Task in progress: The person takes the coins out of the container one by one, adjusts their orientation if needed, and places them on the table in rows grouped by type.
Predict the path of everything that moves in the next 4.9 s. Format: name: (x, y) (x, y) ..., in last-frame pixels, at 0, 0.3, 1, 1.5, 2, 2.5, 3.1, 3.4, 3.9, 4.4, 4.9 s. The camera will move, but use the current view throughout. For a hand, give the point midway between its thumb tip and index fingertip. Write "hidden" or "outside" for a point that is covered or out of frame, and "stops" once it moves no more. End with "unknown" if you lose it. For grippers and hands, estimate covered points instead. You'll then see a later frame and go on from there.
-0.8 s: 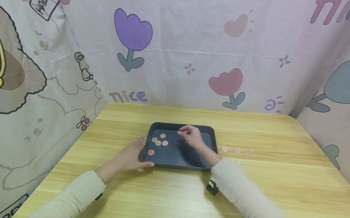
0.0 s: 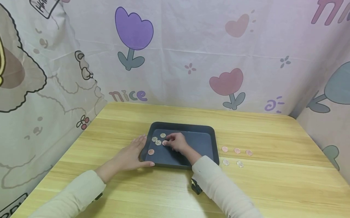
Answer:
copper coin: (165, 143) (164, 144) (168, 144) (179, 139) (193, 139) (206, 139) (226, 143) (237, 145) (254, 151) (261, 154) (262, 155)
right hand: (160, 142) (161, 144) (166, 143) (177, 139) (192, 140) (206, 140) (227, 145) (237, 147) (254, 154) (261, 157) (265, 156)

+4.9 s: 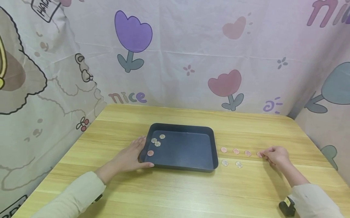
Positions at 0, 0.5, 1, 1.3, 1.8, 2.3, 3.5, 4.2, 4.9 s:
silver coin: (157, 144) (157, 144) (157, 144) (157, 144) (157, 144) (157, 144) (157, 143) (161, 144) (164, 147)
right hand: (264, 156) (249, 139) (227, 138) (216, 138) (194, 135) (177, 134) (153, 143) (157, 146) (162, 147)

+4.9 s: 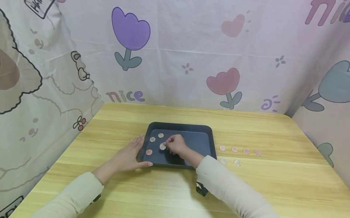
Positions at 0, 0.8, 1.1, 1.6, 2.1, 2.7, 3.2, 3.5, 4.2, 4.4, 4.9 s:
silver coin: (162, 147) (185, 143) (193, 144) (208, 148) (226, 154) (249, 160) (250, 165) stops
right hand: (161, 146) (184, 143) (192, 144) (207, 149) (226, 155) (250, 164) (253, 169) (253, 168) (239, 147) (228, 142) (204, 136)

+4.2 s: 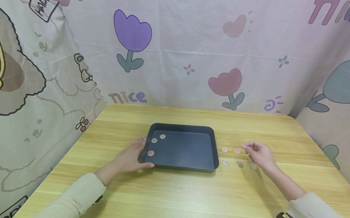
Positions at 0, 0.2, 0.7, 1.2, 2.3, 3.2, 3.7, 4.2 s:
right hand: (241, 148) (230, 143) (206, 137) (187, 131) (158, 131) (157, 137) (159, 140) (162, 142)

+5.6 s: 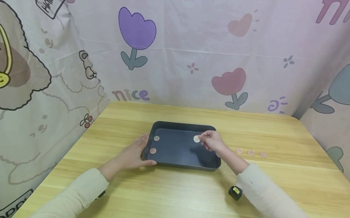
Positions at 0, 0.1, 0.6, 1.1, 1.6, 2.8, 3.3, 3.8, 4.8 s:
silver coin: (197, 139) (200, 139) (216, 142) (235, 147) (253, 153) (270, 169) stops
right hand: (196, 140) (199, 140) (215, 144) (235, 149) (253, 156) (272, 174) (272, 173) (254, 153) (210, 141)

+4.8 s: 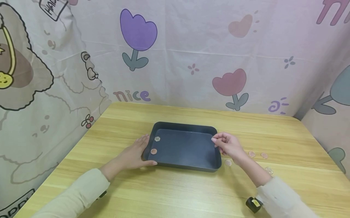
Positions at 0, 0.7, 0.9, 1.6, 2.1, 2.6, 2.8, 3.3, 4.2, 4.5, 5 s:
copper coin: (154, 151) (154, 151) (154, 151) (154, 151) (154, 151) (153, 152) (154, 152) (155, 152) (169, 147) (175, 147) (190, 145)
right hand: (210, 141) (185, 142) (178, 142) (156, 148) (149, 150) (148, 152) (149, 153) (151, 154) (167, 147) (174, 147) (189, 146)

